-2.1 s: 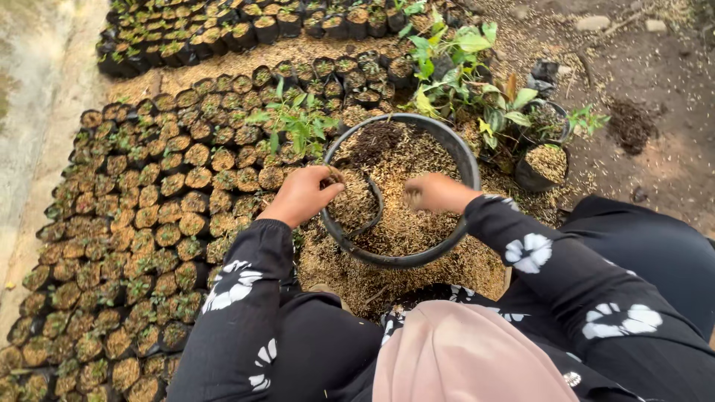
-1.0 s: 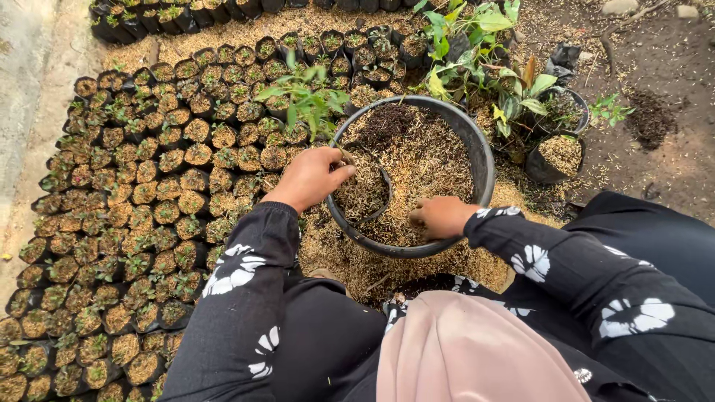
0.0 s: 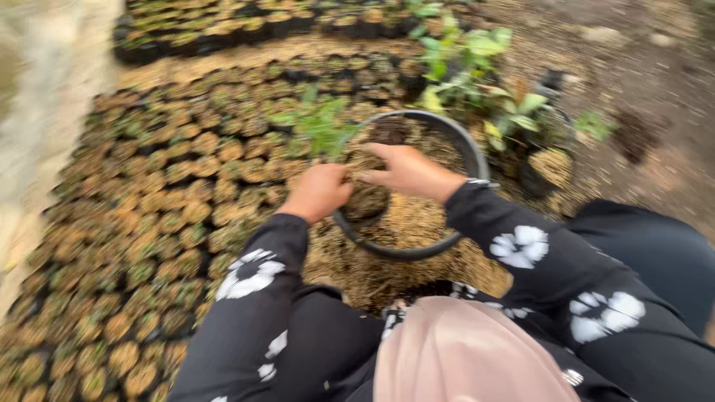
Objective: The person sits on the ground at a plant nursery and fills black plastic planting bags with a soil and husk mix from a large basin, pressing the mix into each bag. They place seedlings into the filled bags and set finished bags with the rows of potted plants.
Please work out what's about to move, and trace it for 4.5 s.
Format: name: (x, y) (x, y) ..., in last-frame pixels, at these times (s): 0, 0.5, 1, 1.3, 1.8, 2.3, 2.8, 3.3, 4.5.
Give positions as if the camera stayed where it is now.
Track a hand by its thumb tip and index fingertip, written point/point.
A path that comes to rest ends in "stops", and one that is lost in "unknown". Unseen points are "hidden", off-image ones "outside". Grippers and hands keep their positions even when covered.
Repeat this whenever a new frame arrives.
left hand: (350, 185)/(341, 184) (355, 192)/(353, 163) (359, 197)/(358, 175) (349, 192)/(349, 168) (347, 199)/(344, 161) (350, 205)/(354, 161) (349, 199)/(348, 161) (340, 200)/(339, 164) (343, 197)/(339, 159)
right hand: (362, 178)/(361, 146) (399, 220)/(407, 197) (433, 225)/(431, 211) (418, 209)/(408, 193) (380, 176)/(374, 155) (431, 190)/(438, 175) (428, 245)/(419, 233) (377, 175)/(364, 153) (437, 214)/(436, 190)

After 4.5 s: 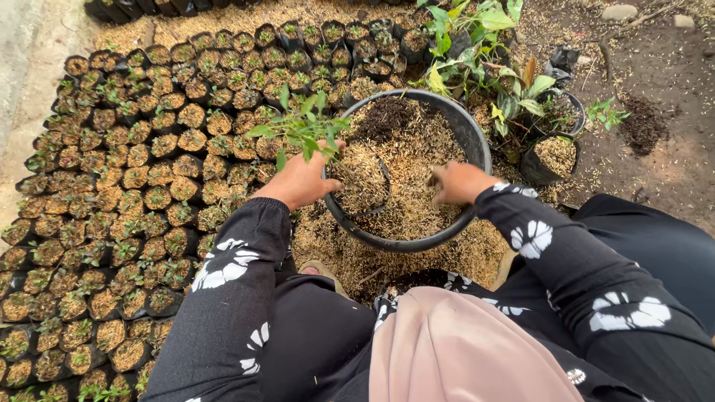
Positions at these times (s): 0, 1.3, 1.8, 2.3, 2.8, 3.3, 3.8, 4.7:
left hand: (340, 183)/(337, 142) (318, 165)/(312, 169) (331, 183)/(319, 179) (339, 214)/(340, 210) (330, 187)/(327, 145) (334, 185)/(335, 152) (338, 182)/(344, 159) (326, 181)/(329, 145)
right hand: (437, 202)/(437, 177) (388, 160)/(390, 164) (388, 233)/(369, 224) (429, 211)/(421, 201) (363, 174)/(349, 155) (393, 225)/(372, 221) (449, 164)/(442, 154) (373, 165)/(368, 149)

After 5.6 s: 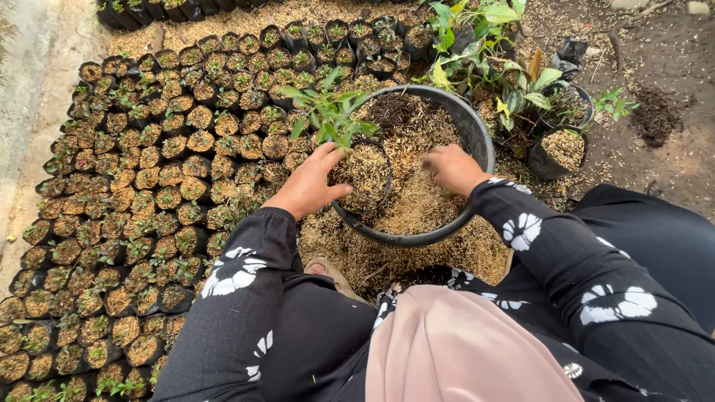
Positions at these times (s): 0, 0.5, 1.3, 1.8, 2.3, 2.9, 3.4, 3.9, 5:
black planting bag with green seedling: (361, 176) (360, 177) (361, 179) (364, 180) (360, 179) (361, 178) (363, 180) (362, 180) (372, 164)
left hand: (349, 191)/(344, 149) (346, 189)/(350, 151) (342, 182)/(341, 155) (342, 178)/(349, 153) (333, 175)/(330, 149) (337, 183)/(336, 149) (342, 186)/(345, 165) (340, 187)/(339, 159) (345, 168)/(354, 134)
right hand: (431, 179)/(422, 164) (431, 194)/(424, 176) (367, 142)/(358, 127) (407, 212)/(396, 206) (445, 183)/(443, 175) (389, 192)/(383, 174) (395, 157)/(382, 143) (429, 202)/(411, 187) (389, 139)/(378, 120)

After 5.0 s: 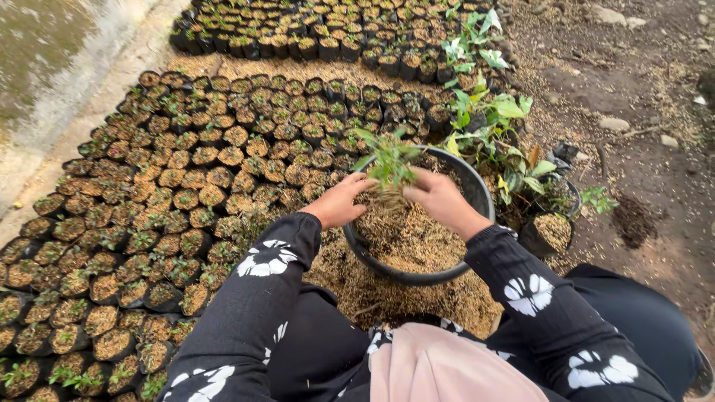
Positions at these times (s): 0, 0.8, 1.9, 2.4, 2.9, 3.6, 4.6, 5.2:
black planting bag with green seedling: (387, 210) (388, 220) (387, 217) (381, 224) (376, 218) stops
left hand: (361, 208)/(375, 181) (364, 206)/(388, 200) (362, 200)/(371, 180) (371, 200)/(377, 190) (368, 193)/(371, 176) (362, 191)/(368, 175) (356, 197)/(347, 187) (359, 200)/(358, 178)
right hand: (407, 190)/(400, 173) (418, 231)/(415, 225) (425, 195)/(421, 185) (408, 241)/(403, 235) (387, 207)/(386, 190) (425, 219)/(422, 213) (382, 200)/(382, 189) (418, 246)/(411, 240)

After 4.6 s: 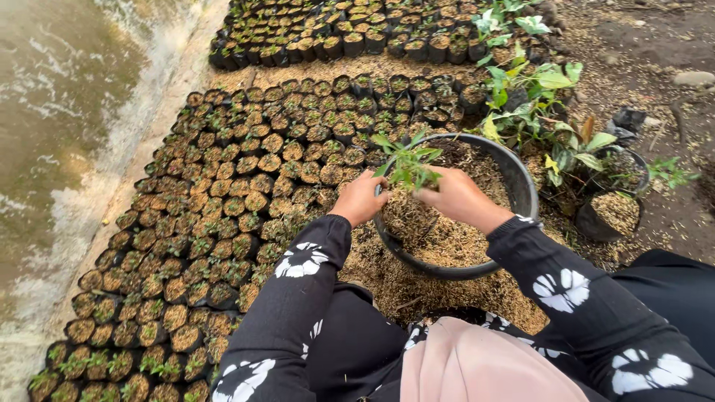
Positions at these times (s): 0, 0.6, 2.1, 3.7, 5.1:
black planting bag with green seedling: (409, 212) (414, 214) (415, 205) (571, 134) (661, 227)
left hand: (392, 195)/(382, 186) (395, 198)/(393, 176) (404, 185)/(383, 188) (406, 165)/(402, 166) (354, 179)/(351, 179)
right hand: (416, 197)/(416, 185) (462, 240)/(454, 234) (435, 181)/(441, 179) (587, 182)/(583, 163) (664, 250)/(668, 247)

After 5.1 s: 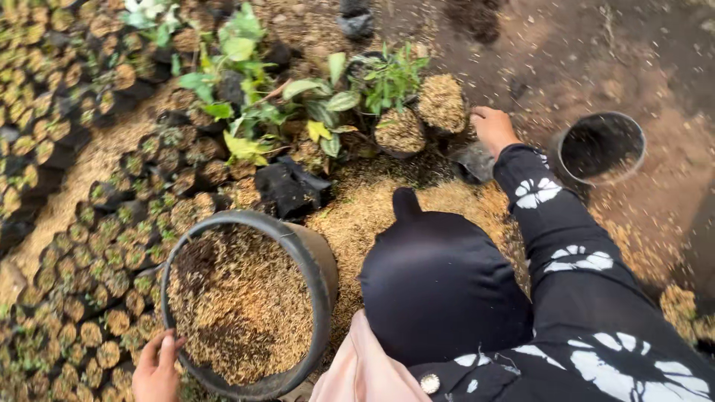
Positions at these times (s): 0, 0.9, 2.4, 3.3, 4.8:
small round black pot with seedlings: (374, 76) (374, 76) (374, 76) (374, 86) (190, 315)
empty crumpled black planting bag: (474, 163) (438, 175) (362, 171) stops
left hand: (166, 331)/(170, 324) (177, 328)/(180, 321) (197, 345)/(175, 342) (201, 345)/(173, 342) (188, 343)/(181, 329)
right hand: (465, 113)/(468, 101) (453, 165)/(444, 158) (360, 118)/(354, 116) (390, 79)/(400, 81) (236, 305)/(236, 295)

